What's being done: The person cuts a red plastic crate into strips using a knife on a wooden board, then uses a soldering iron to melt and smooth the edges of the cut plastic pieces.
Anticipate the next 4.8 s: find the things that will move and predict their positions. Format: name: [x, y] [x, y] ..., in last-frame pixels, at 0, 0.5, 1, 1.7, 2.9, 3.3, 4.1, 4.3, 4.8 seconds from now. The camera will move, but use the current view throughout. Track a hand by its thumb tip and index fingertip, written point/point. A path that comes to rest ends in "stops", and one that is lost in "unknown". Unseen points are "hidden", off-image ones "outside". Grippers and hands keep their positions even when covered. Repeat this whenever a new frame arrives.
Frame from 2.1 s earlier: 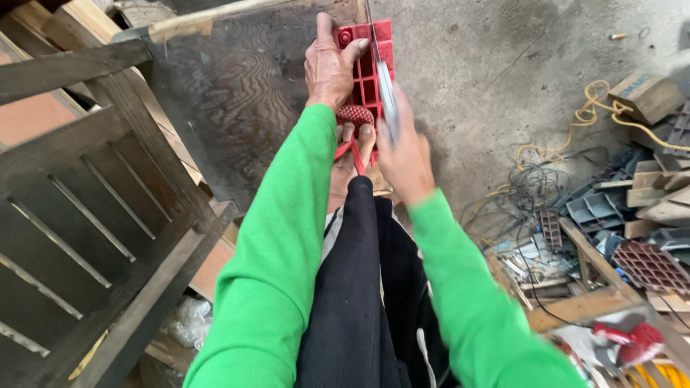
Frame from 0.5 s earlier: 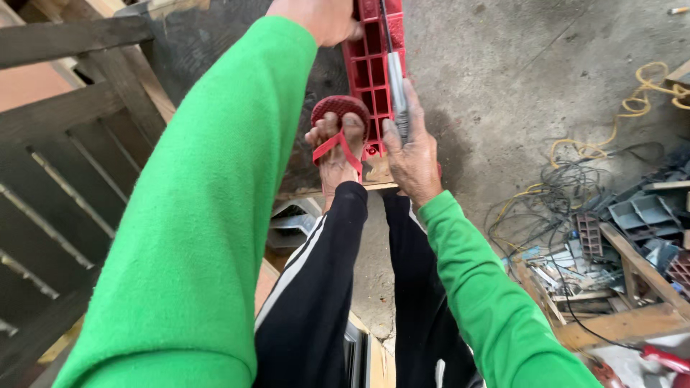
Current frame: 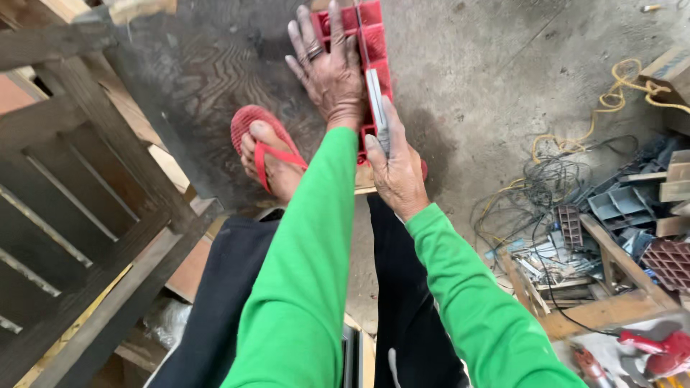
hand saw with grey handle: [371, 73] [391, 176] [367, 60] [369, 77] [361, 78] [378, 86] [374, 84] [388, 152] [385, 95]
red plastic crate piece: [361, 75] [358, 89] [354, 70] [362, 81] [359, 88] [360, 80] [362, 83] [365, 93] [370, 74]
left hand: [355, 42]/[335, 10] [356, 49]/[333, 20] [348, 47]/[331, 12] [353, 44]/[335, 9] [354, 52]/[339, 19] [356, 44]/[339, 9] [354, 48]/[338, 16] [352, 56]/[337, 20] [355, 48]/[338, 13]
right hand: [372, 147]/[391, 108] [395, 255]/[413, 213] [379, 149]/[391, 113] [378, 159]/[391, 123] [377, 144]/[389, 110] [384, 153]/[396, 115] [379, 150]/[389, 119] [395, 231]/[393, 208] [388, 181]/[399, 149]

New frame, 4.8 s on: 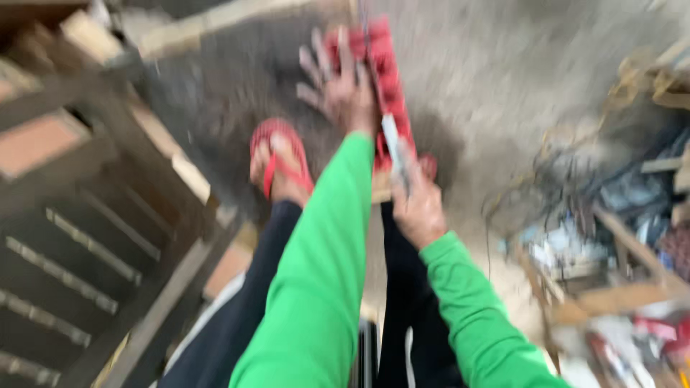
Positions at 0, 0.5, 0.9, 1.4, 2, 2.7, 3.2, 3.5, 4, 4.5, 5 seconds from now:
hand saw with grey handle: [387, 119] [382, 128] [408, 219] [385, 144] [385, 140] [412, 219] [402, 214] [376, 80] [377, 81] [367, 83] [372, 94]
red plastic crate piece: [371, 95] [363, 105] [364, 102] [365, 101] [366, 107] [366, 91] [356, 89] [368, 83] [369, 85] [358, 77] [359, 87]
left hand: [355, 71]/[337, 41] [351, 63]/[336, 32] [350, 66]/[334, 35] [349, 63]/[333, 31] [351, 68]/[335, 38] [348, 65]/[331, 33] [346, 58]/[329, 26] [351, 52]/[334, 22] [351, 59]/[336, 29] [345, 59]/[327, 28] [347, 63]/[330, 32]
right hand: [396, 197]/[404, 167] [386, 180]/[397, 151] [410, 278]/[428, 229] [396, 231]/[408, 196] [392, 221]/[405, 186] [410, 275]/[424, 227] [409, 278]/[422, 236] [371, 154]/[386, 118] [377, 159]/[390, 126] [370, 162]/[382, 132] [378, 178]/[389, 148]

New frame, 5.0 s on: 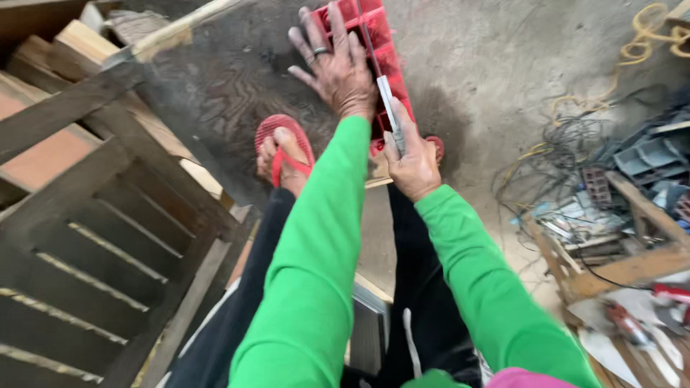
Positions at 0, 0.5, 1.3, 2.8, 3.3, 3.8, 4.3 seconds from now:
hand saw with grey handle: [382, 80] [388, 97] [391, 111] [402, 125] [392, 127] [394, 131] [393, 108]
left hand: [355, 49]/[336, 17] [358, 53]/[339, 22] [360, 36]/[337, 5] [355, 42]/[338, 10] [355, 43]/[335, 12] [345, 28]/outside [353, 24]/outside
right hand: [392, 165]/[402, 134] [394, 177]/[405, 142] [394, 167]/[409, 134] [410, 213]/[421, 179] [405, 207]/[417, 176] [404, 206]/[415, 175] [399, 162]/[408, 132]

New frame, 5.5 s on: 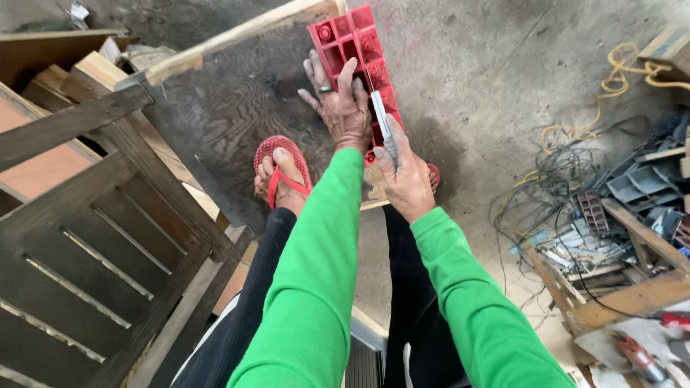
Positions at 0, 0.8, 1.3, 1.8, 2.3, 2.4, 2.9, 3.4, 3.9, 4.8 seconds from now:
hand saw with grey handle: [375, 95] [378, 98] [382, 107] [377, 91] [389, 115] [384, 123] [396, 148] [392, 136] [389, 117] [410, 197]
right hand: [380, 156]/[395, 121] [392, 169]/[400, 138] [391, 171]/[399, 142] [391, 172]/[399, 143] [403, 197]/[407, 169] [395, 185]/[402, 157] [403, 202]/[410, 175] [406, 197]/[412, 169] [399, 187]/[405, 157] [424, 246]/[430, 211]

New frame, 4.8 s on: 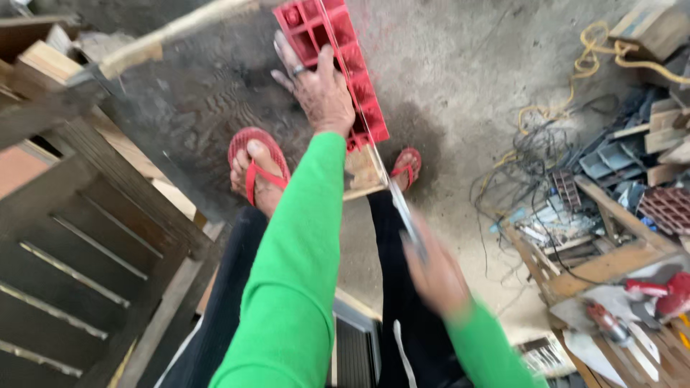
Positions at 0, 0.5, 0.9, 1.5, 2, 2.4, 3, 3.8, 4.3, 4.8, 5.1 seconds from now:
hand saw with grey handle: [392, 184] [408, 219] [399, 206] [371, 116] [380, 130] [417, 225] [420, 224] [387, 162] [385, 159] [399, 181] [403, 189]
red plastic crate piece: [333, 72] [337, 63] [337, 64] [337, 57] [335, 60] [338, 58] [341, 64] [339, 61] [337, 65] [347, 69] [351, 71]
left hand: [338, 59]/[334, 38] [333, 51]/[331, 33] [334, 53]/[331, 34] [331, 44]/[326, 24] [335, 49]/[325, 17] [337, 43]/[333, 19] [336, 48]/[331, 27] [333, 45]/[329, 19] [344, 18]/outside unknown
right hand: [407, 234]/[413, 198] [413, 267]/[419, 226] [411, 269]/[419, 234] [376, 175]/[386, 145] [394, 198]/[400, 169] [416, 256]/[421, 217] [425, 269]/[431, 228] [403, 230]/[410, 197] [387, 208]/[396, 174] [413, 246]/[423, 213] [417, 241]/[424, 207]

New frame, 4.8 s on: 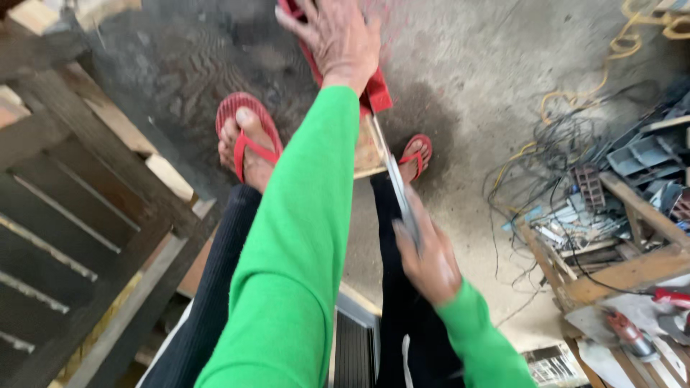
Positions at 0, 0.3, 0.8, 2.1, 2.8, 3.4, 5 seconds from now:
hand saw with grey handle: [390, 160] [395, 169] [394, 169] [452, 249] [467, 212] [494, 263] [584, 216]
red plastic crate piece: [333, 31] [340, 36] [338, 38] [302, 146] [346, 148] [587, 242] hidden
narrow red plastic strip: hidden hidden hidden [225, 111] [317, 107] [549, 253] outside
right hand: [405, 234]/[417, 197] [408, 228]/[417, 189] [408, 237]/[416, 202] [448, 261]/[458, 246] [455, 239]/[470, 215] [483, 278]/[486, 264] [558, 272]/[564, 241]

